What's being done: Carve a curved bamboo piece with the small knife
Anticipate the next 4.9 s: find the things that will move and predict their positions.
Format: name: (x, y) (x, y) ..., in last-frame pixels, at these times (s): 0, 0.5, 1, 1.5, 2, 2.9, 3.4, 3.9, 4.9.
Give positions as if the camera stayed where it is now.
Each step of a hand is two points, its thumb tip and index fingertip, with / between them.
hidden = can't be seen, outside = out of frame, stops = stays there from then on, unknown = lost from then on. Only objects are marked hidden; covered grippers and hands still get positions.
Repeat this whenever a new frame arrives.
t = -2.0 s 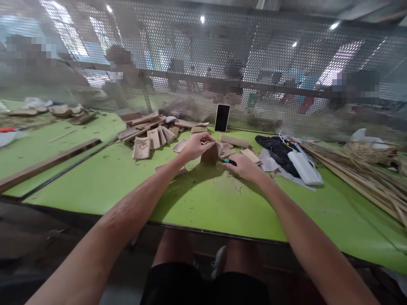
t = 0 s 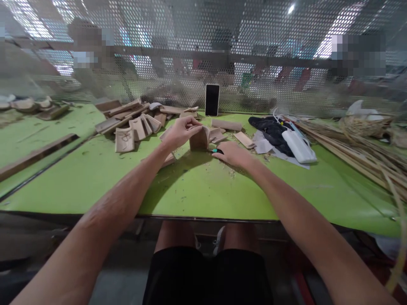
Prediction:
small knife with teal and black handle: (215, 151) (216, 147) (216, 149) (215, 148) (214, 148) (209, 150) (212, 152) (211, 152) (222, 143)
right hand: (212, 154)/(220, 157) (213, 151)/(219, 154) (212, 152)/(218, 154) (211, 152)/(219, 154) (210, 152)/(218, 154) (206, 154)/(214, 156) (209, 156)/(217, 158) (209, 156)/(217, 158) (219, 146)/(223, 147)

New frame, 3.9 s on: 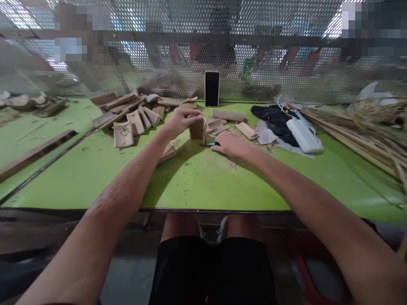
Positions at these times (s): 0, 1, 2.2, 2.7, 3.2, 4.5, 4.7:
small knife with teal and black handle: (212, 144) (224, 134) (221, 141) (223, 136) stops
right hand: (211, 149)/(219, 150) (220, 138)/(224, 139) (219, 142)/(227, 145) (219, 141)/(226, 143) stops

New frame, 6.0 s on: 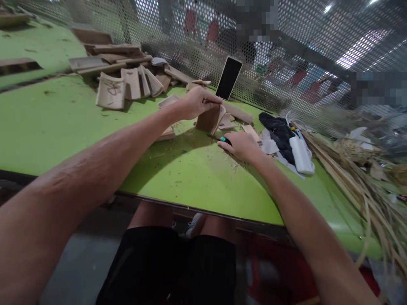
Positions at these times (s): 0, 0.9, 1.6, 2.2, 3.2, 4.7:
curved bamboo piece: (210, 119) (212, 119) (208, 120) (208, 120) (208, 121) (220, 118)
small knife with teal and black handle: (223, 139) (221, 138) (221, 137) (220, 137) (214, 140) (248, 138)
left hand: (218, 105)/(222, 103) (220, 106)/(224, 108) (218, 112)/(223, 114) (219, 112)/(222, 115) (218, 111)/(221, 115) (221, 122)/(224, 120)
right hand: (219, 141)/(226, 143) (216, 141)/(224, 146) (218, 140)/(222, 140) (215, 140)/(217, 139) (211, 145)/(212, 140) (242, 138)/(244, 140)

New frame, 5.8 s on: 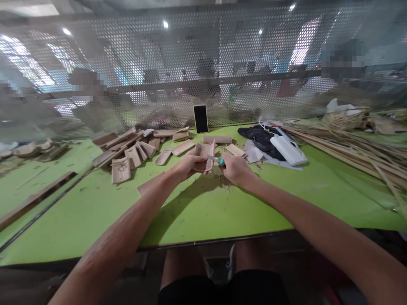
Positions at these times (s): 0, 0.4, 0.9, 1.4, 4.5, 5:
small knife with teal and black handle: (221, 162) (228, 154) (227, 157) (233, 153) (226, 158) (239, 146)
left hand: (209, 158)/(208, 158) (213, 164)/(212, 162) (211, 162)/(209, 160) (214, 165)/(213, 163) unknown
right hand: (222, 165)/(220, 163) (229, 156)/(229, 155) (228, 160)/(227, 159) (236, 156)/(234, 155) (232, 158)/(231, 158) (238, 150)/(241, 150)

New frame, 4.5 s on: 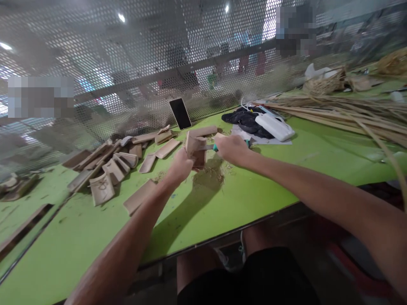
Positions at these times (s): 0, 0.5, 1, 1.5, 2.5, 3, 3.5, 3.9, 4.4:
small knife with teal and black handle: (215, 147) (225, 133) (215, 148) (222, 139) (225, 135) (214, 146) (215, 145) (225, 134) (216, 145)
right hand: (221, 147)/(219, 147) (225, 136)/(228, 136) (220, 149)/(220, 149) (221, 142)/(224, 143) (222, 138)/(226, 139) (216, 148)/(217, 149) (216, 147)/(216, 146) (223, 137)/(228, 140) (219, 146)/(219, 146)

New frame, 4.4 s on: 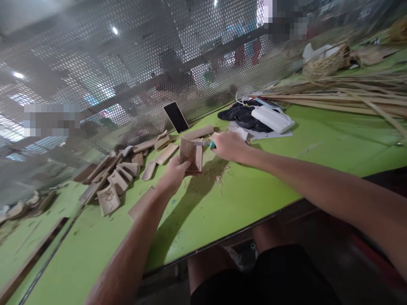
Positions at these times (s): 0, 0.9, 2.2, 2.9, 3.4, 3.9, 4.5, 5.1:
curved bamboo piece: (191, 156) (189, 153) (194, 155) (187, 151) (187, 152) (194, 155) (195, 153) (199, 153)
small knife with teal and black handle: (212, 145) (207, 152) (211, 142) (206, 158) (208, 158) (213, 146) (217, 140) (223, 132)
left hand: (197, 160)/(195, 160) (197, 156)/(196, 158) (202, 163)/(201, 165) (192, 159)/(192, 160) (192, 157)/(191, 156) (199, 158)/(200, 160) (200, 158)/(201, 159) (201, 159)/(204, 162)
right hand: (215, 146)/(215, 146) (209, 154)/(210, 154) (212, 144)/(215, 144) (209, 161)/(209, 162) (210, 160)/(209, 161) (214, 150)/(214, 150) (215, 143)/(217, 145) (221, 135)/(226, 137)

